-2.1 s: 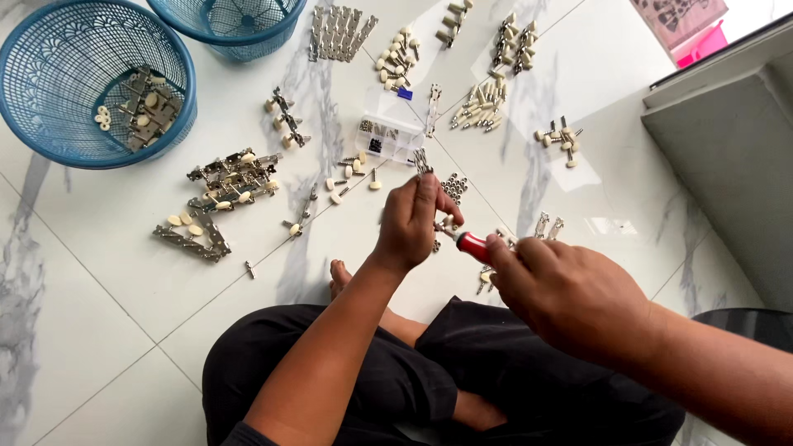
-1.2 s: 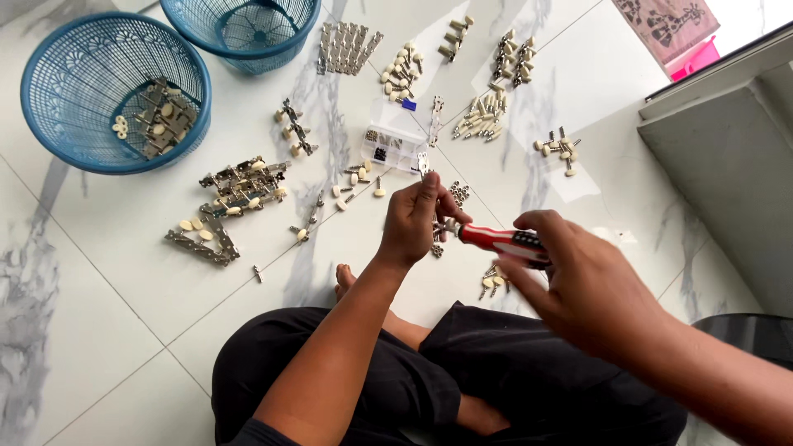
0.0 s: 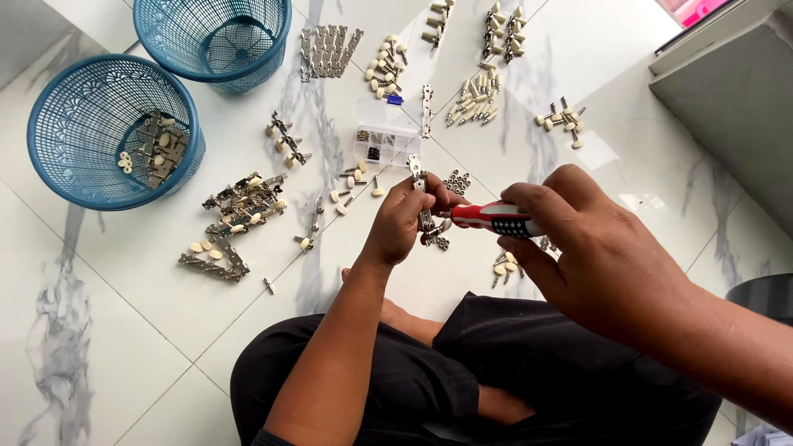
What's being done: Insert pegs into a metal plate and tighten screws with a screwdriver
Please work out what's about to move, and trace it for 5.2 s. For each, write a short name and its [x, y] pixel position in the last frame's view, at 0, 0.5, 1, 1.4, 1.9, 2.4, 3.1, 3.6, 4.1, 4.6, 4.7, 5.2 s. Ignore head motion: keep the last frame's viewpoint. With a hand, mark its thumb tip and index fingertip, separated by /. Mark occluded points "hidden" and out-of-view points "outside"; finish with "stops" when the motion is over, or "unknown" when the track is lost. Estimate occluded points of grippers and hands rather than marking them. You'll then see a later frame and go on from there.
stars-and-stripes screwdriver: [493, 218] [490, 229] [490, 242] [483, 243] [485, 245] [497, 245] [502, 241] [490, 247] [465, 247] [449, 248] [446, 248] [456, 245]
left hand: [429, 201]/[441, 206] [424, 200]/[432, 203] [420, 200]/[427, 207] [414, 168]/[433, 203] [407, 165]/[424, 206] [410, 167]/[429, 208] [409, 167]/[427, 208] [413, 169]/[428, 208] stops
right hand: [514, 245]/[508, 199] [510, 254]/[508, 211] [503, 266]/[511, 216] [488, 276]/[509, 240] [509, 274]/[519, 239] [516, 284]/[542, 214] [523, 261]/[554, 227] [522, 296]/[545, 208] [497, 286]/[511, 234] [487, 288]/[482, 197] [484, 285]/[466, 215] [479, 295]/[507, 202]

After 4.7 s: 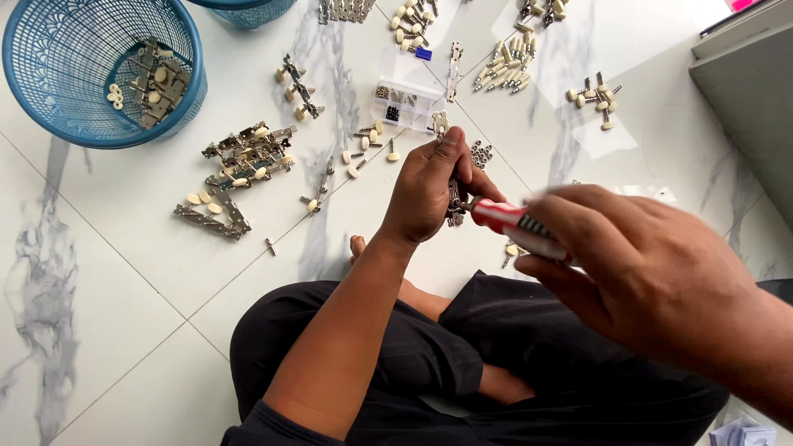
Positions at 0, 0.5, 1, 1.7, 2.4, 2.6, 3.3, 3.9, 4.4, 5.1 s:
stars-and-stripes screwdriver: [515, 223] [520, 219] [512, 234] [490, 230] [510, 229] [620, 207] [425, 255] stops
metal tuner plate with an end peg: [451, 180] [453, 182] [454, 182] [454, 181] [456, 187] [455, 178] [453, 165] [449, 162] [457, 155] [465, 149]
left hand: [455, 130]/[465, 177] [460, 134]/[465, 182] [458, 135]/[466, 181] [459, 136]/[466, 185] [458, 143]/[463, 190] [465, 137]/[485, 186] [449, 143]/[469, 155] [443, 149]/[461, 155] [448, 140]/[465, 138] [457, 135]/[471, 132]
right hand: [535, 267]/[532, 187] [527, 277]/[570, 177] [520, 281]/[519, 225] [530, 271]/[506, 244] [516, 249]/[526, 205] [589, 235]/[615, 194] [443, 270]/[430, 247] [484, 198]/[488, 185] [578, 101]/[568, 98] [571, 98]/[562, 91]

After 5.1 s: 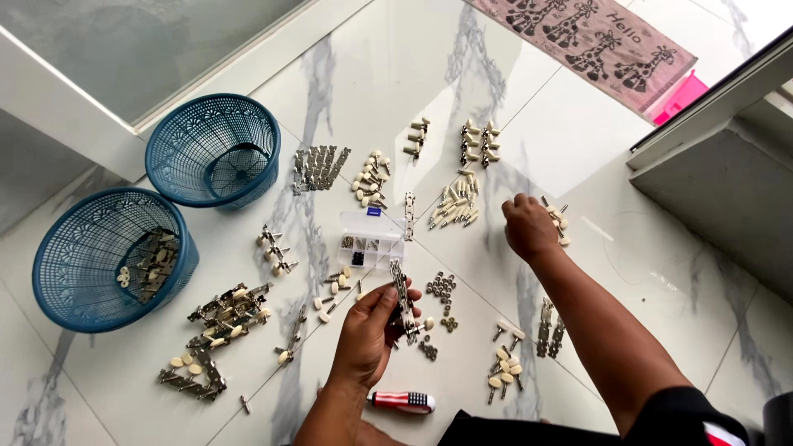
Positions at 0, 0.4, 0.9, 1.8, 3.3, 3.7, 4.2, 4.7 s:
metal tuner plate with an end peg: [404, 301] [403, 298] [402, 300] [520, 222] [560, 213] [568, 213] [530, 283] [488, 335]
cream-knobbed tuning peg: hidden [445, 274] [510, 251] [547, 219] hidden hidden hidden hidden
left hand: [392, 290]/[408, 283] [394, 293]/[405, 283] [392, 297]/[401, 287] [519, 216]/[522, 212] [560, 216]/[569, 206] [565, 211]/[580, 197] [516, 292]/[533, 273] [488, 384]/[495, 323]
right hand: [519, 224]/[511, 219] [451, 281]/[455, 264] [500, 248]/[501, 249] [552, 224]/[549, 215] [565, 216]/[559, 215] [573, 215]/[571, 202] [534, 281]/[512, 281] [485, 339]/[475, 343]

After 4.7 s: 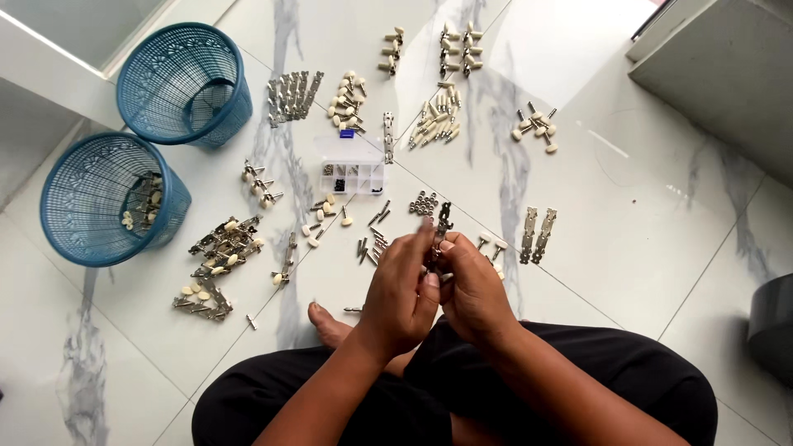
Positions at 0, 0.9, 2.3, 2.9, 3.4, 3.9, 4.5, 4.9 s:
metal tuner plate with an end peg: [440, 235] [431, 232] [417, 235] [439, 241] [402, 287] [402, 309] [373, 275] [372, 276]
cream-knobbed tuning peg: hidden hidden [429, 240] [444, 244] hidden hidden [387, 290] [392, 289]
left hand: [433, 277]/[439, 220] [426, 262]/[426, 253] [411, 257]/[412, 251] [442, 251]/[419, 212] [376, 205]/[410, 225] [395, 213]/[420, 239] [358, 202]/[377, 230] [354, 204]/[373, 235]
right hand: [444, 243]/[434, 247] [440, 237]/[428, 252] [441, 232]/[427, 245] [438, 245]/[435, 247] [392, 289]/[389, 298] [394, 308]/[386, 315] [397, 281]/[397, 300] [402, 286]/[393, 280]

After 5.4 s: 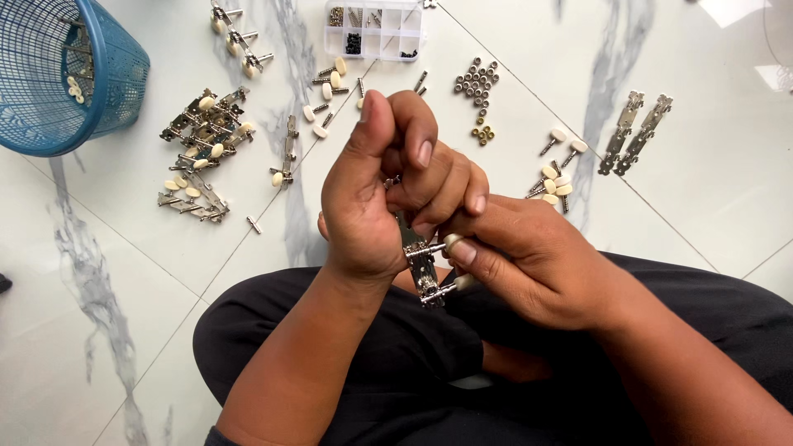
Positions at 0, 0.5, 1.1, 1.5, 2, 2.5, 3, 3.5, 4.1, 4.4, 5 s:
metal tuner plate with an end peg: [418, 248] [408, 246] [404, 253] [399, 246] [417, 253] [421, 258] [408, 253] hidden hidden hidden [372, 275]
cream-knobbed tuning peg: [437, 247] [441, 243] [419, 252] [410, 244] [414, 240] [418, 235] [424, 230] hidden hidden hidden [399, 263]
left hand: [369, 96]/[418, 162] [371, 92]/[414, 161] [367, 93]/[410, 162] [357, 90]/[399, 150] [341, 90]/[392, 139] [357, 99]/[404, 137] [317, 153]/[396, 170] [446, 280]/[478, 286] [424, 245]/[476, 233] [489, 313]/[504, 342] [281, 128]/[331, 199]
right hand: [456, 253]/[427, 242] [462, 244]/[444, 232] [459, 248]/[426, 247] [454, 236]/[419, 242] [381, 303]/[403, 237] [401, 265]/[417, 243] [416, 280]/[440, 235] [421, 291]/[394, 256] [420, 289]/[415, 282] [420, 308]/[416, 311] [424, 253]/[406, 263]

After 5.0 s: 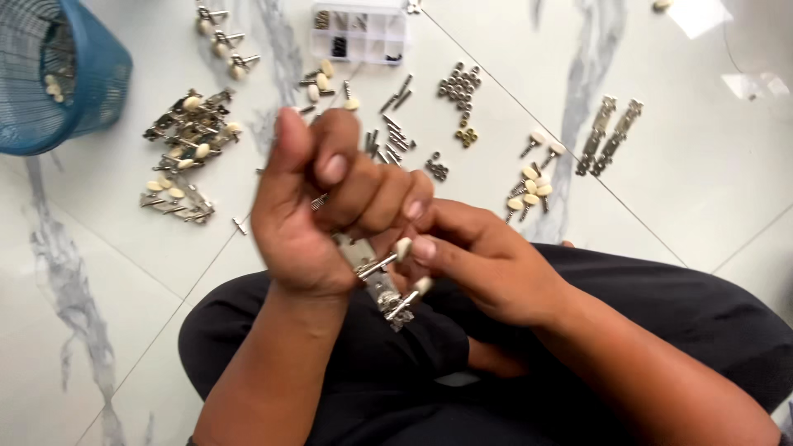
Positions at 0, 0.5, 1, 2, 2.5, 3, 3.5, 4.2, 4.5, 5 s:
metal tuner plate with an end peg: [363, 264] [382, 249] [471, 128] [483, 135] [486, 134] [490, 135] [487, 135] [492, 154] [487, 152] [481, 138]
cream-knobbed tuning peg: [388, 256] [404, 253] [479, 147] [489, 145] [507, 144] [494, 148] [488, 153] [498, 173] [492, 173] [488, 163]
left hand: [275, 122]/[324, 190] [329, 104]/[398, 147] [468, 159]/[492, 152] [468, 162]/[468, 200] [468, 158]/[475, 199] [468, 162]/[476, 203] [464, 161]/[455, 195] [472, 172]/[486, 167] [469, 170]/[472, 183] [472, 159]/[494, 155]
right hand: [412, 246]/[395, 257] [387, 274]/[395, 259] [504, 153]/[492, 136] [504, 157]/[497, 145] [521, 157]/[527, 141] [507, 161]/[503, 153] [506, 169]/[501, 156] [504, 162]/[516, 175] [500, 175]/[452, 132] [493, 162]/[440, 128]

